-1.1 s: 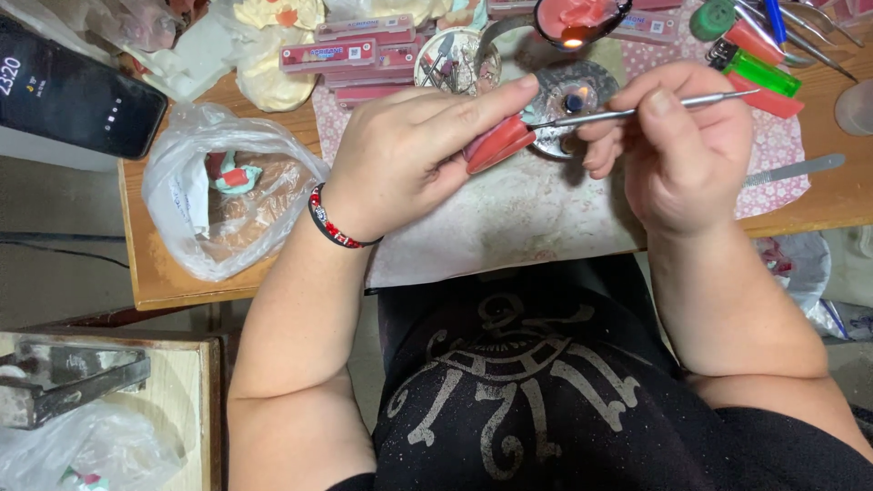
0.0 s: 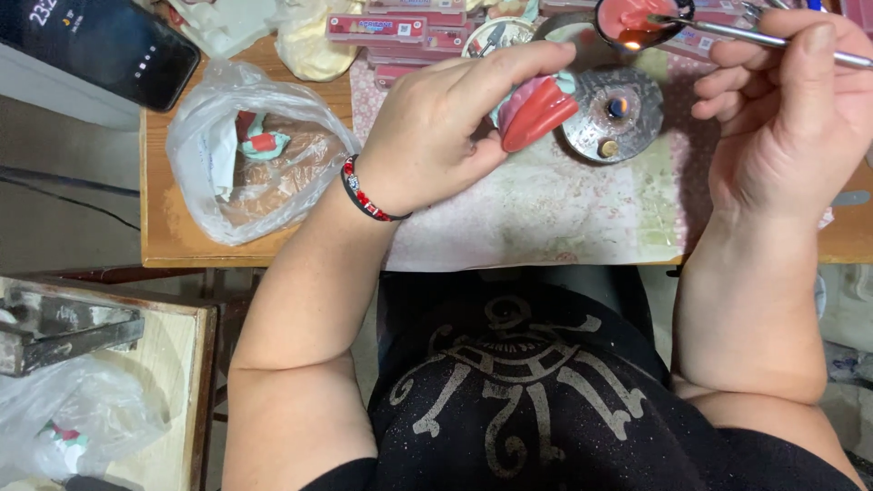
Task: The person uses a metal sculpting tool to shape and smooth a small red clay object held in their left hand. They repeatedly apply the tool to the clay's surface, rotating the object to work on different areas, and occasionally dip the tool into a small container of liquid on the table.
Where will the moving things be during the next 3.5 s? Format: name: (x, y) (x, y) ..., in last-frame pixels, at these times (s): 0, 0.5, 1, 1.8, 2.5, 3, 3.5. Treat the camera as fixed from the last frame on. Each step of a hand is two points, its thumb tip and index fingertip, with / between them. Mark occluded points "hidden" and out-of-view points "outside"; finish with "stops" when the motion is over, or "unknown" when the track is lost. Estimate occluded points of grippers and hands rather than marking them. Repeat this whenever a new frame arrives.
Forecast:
red wax rim on teal dental cast: (536, 110) (539, 108) (540, 115) (544, 128) (488, 172) (434, 157) (458, 261)
metal sculpting tool: (767, 40) (762, 51) (731, 88) (703, 125) (832, 80) (718, 136) (749, 207)
left hand: (543, 114)/(560, 57) (543, 117)/(560, 55) (509, 118)/(565, 66) (489, 129)/(578, 80) (484, 187)/(492, 129) (457, 187)/(395, 115) (518, 408)/(470, 240)
right hand: (821, 25)/(774, 26) (797, 30)/(753, 35) (757, 68)/(710, 73) (699, 112)/(677, 111) (813, 113)/(802, 60) (712, 134)/(711, 124) (725, 186)/(702, 216)

